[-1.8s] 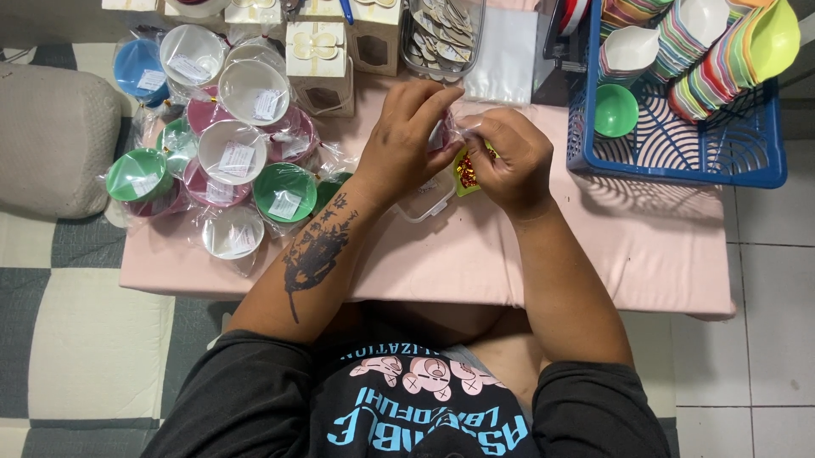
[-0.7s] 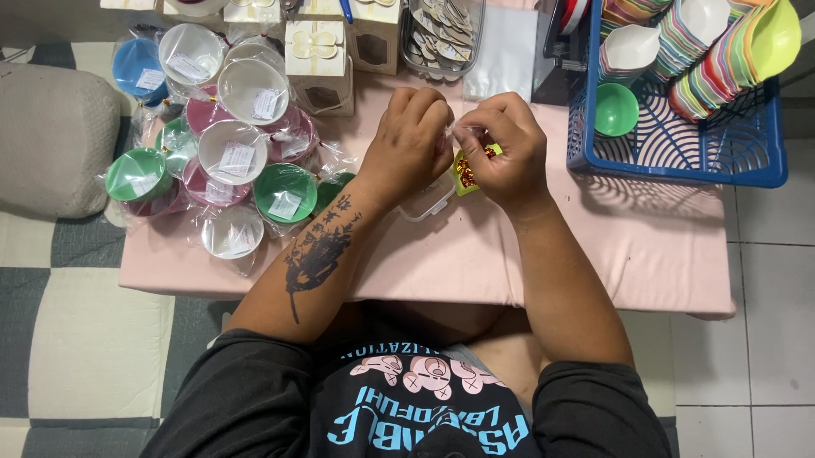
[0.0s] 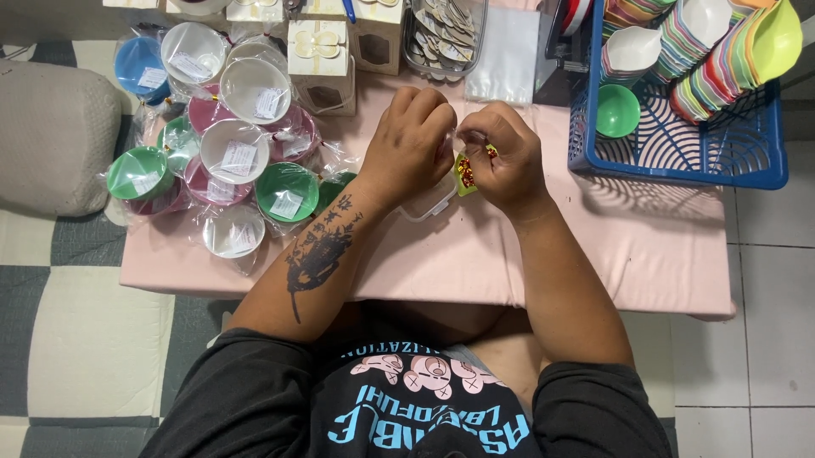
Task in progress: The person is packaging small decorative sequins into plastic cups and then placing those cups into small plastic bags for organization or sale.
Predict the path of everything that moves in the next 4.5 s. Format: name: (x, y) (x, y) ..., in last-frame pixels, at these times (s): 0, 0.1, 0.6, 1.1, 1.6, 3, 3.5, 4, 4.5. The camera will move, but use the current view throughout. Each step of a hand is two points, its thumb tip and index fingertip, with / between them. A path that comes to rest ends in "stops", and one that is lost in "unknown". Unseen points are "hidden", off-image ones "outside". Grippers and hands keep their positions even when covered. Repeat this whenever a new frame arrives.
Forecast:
left hand: (441, 136)/(446, 125) (440, 134)/(445, 125) (440, 137)/(438, 122) (442, 144)/(440, 126) (445, 147)/(443, 134) (448, 146)/(440, 135) (452, 151)/(445, 138) (446, 143)/(447, 130) (451, 141)/(457, 117)
right hand: (468, 138)/(462, 132) (468, 141)/(458, 135) (488, 153)/(450, 136) (454, 163)/(448, 141) (454, 145)/(453, 143) (455, 137)/(453, 130) (459, 137)/(456, 134) (457, 133)/(457, 132) (460, 132)/(466, 130)

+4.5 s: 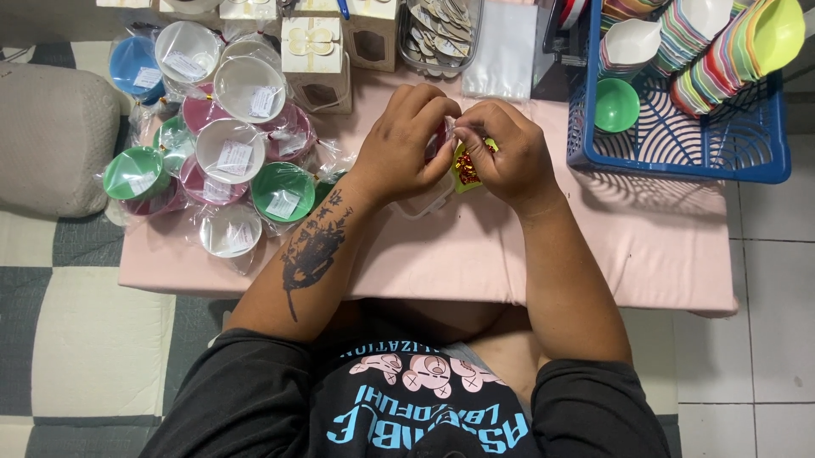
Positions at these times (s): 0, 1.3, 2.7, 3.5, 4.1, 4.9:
pink cup in clear plastic bag: (439, 137) (440, 141) (444, 129) (444, 113) (444, 111) (450, 108)
left hand: (448, 138)/(454, 114) (449, 141)/(455, 121) (456, 129)/(458, 104) (460, 132)/(455, 79) (450, 117)/(446, 80) (466, 136)/(482, 109)
right hand: (457, 129)/(463, 127) (456, 136)/(464, 132) (469, 122)/(465, 113) (474, 119)/(479, 114) (480, 114)/(485, 109) (488, 107)/(490, 106)

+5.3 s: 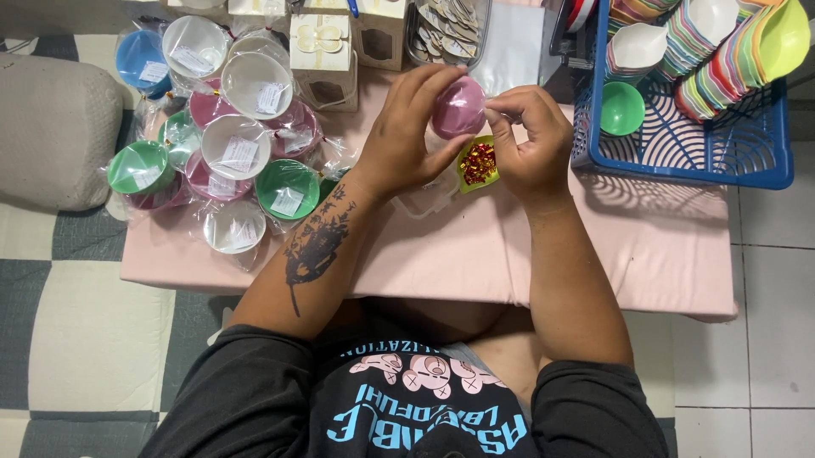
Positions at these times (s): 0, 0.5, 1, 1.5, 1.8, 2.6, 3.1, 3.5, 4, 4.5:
pink cup in clear plastic bag: (457, 107) (465, 116) (443, 142) (438, 169) (437, 163) (437, 164) (437, 166) (436, 160) (439, 160) (433, 146)
gold twist tie: hidden hidden (511, 141) (429, 99) (429, 99) (429, 99) (429, 99) (429, 99) (429, 99) hidden
left hand: (471, 135)/(460, 70) (487, 151)/(475, 95) (395, 85)/(476, 93) (468, 156)/(465, 136) (469, 155)/(459, 135) (462, 150)/(457, 148) (458, 153)/(456, 148) (459, 142)/(457, 139) (460, 147)/(460, 148) (454, 118)/(453, 122)
right hand: (488, 111)/(494, 109) (496, 106)/(497, 99) (473, 128)/(480, 125) (464, 138)/(463, 138) (462, 130)/(461, 130) (469, 123)/(464, 125) (490, 114)/(484, 102) (484, 109)/(470, 107) (473, 118)/(469, 122) (471, 160)/(468, 148)

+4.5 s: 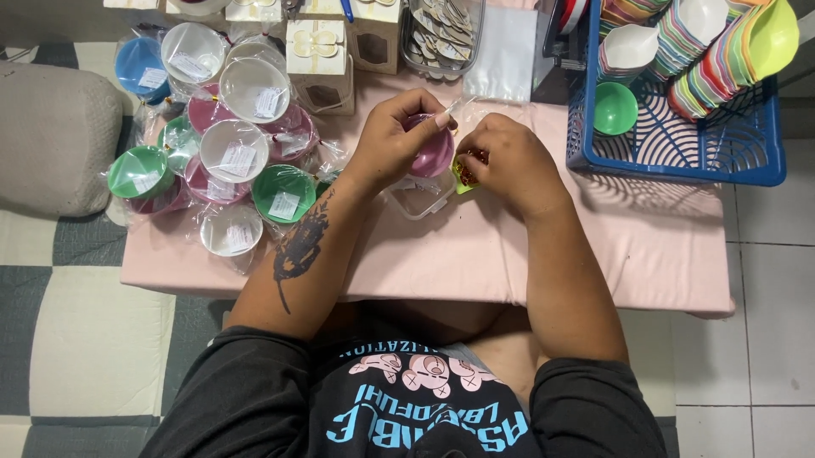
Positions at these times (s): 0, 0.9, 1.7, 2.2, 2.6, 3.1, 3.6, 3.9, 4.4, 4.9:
pink cup in clear plastic bag: (429, 148) (431, 145) (433, 158) (431, 154) (433, 155) (437, 156) (437, 154) (437, 150) (448, 152) (448, 152)
gold twist tie: hidden (467, 142) (468, 131) (466, 132) (463, 134) (465, 127) (465, 126) (465, 122) stops
left hand: (449, 119)/(449, 123) (451, 117)/(454, 120) (450, 133)/(450, 136) (450, 128)/(449, 130) (453, 132)/(450, 134) (458, 138)/(453, 141) (458, 134)/(455, 138) (455, 122)/(456, 127) stops
right hand: (467, 161)/(464, 149) (472, 144)/(473, 137) (471, 130)/(476, 128) (470, 132)/(473, 131) (466, 138)/(470, 134) (467, 139)/(472, 130) (468, 129)/(473, 127) (473, 127)/(476, 128) (468, 120)/(475, 123) (465, 124)/(474, 126)

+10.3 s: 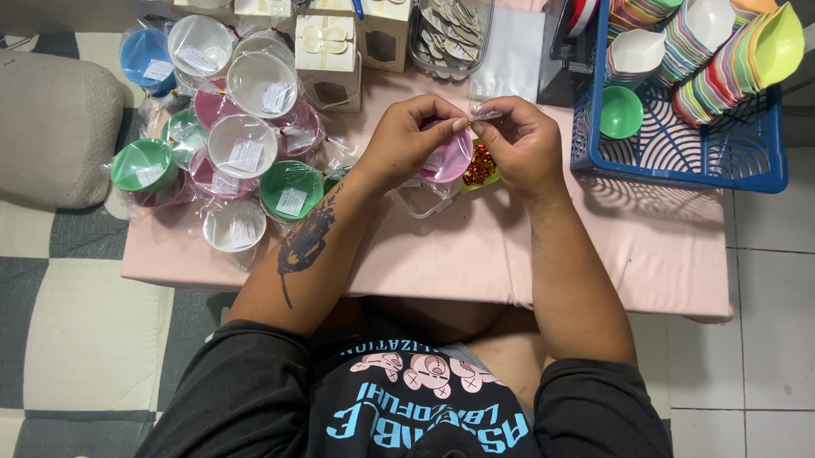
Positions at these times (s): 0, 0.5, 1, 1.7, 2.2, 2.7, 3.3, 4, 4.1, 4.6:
left hand: (463, 126)/(465, 120) (463, 122)/(464, 115) (455, 110)/(458, 106) (457, 120)/(458, 120) (462, 114)/(462, 106) (462, 123)/(463, 118) (462, 123)/(464, 103) (465, 123)/(464, 116) stops
right hand: (473, 127)/(478, 112) (474, 112)/(491, 99) (472, 113)/(475, 105) (478, 122)/(475, 106) (471, 115)/(475, 109) (463, 122)/(471, 117) (468, 117)/(475, 117) (474, 115)/(481, 119) (475, 116)/(481, 120) (480, 109)/(482, 117)

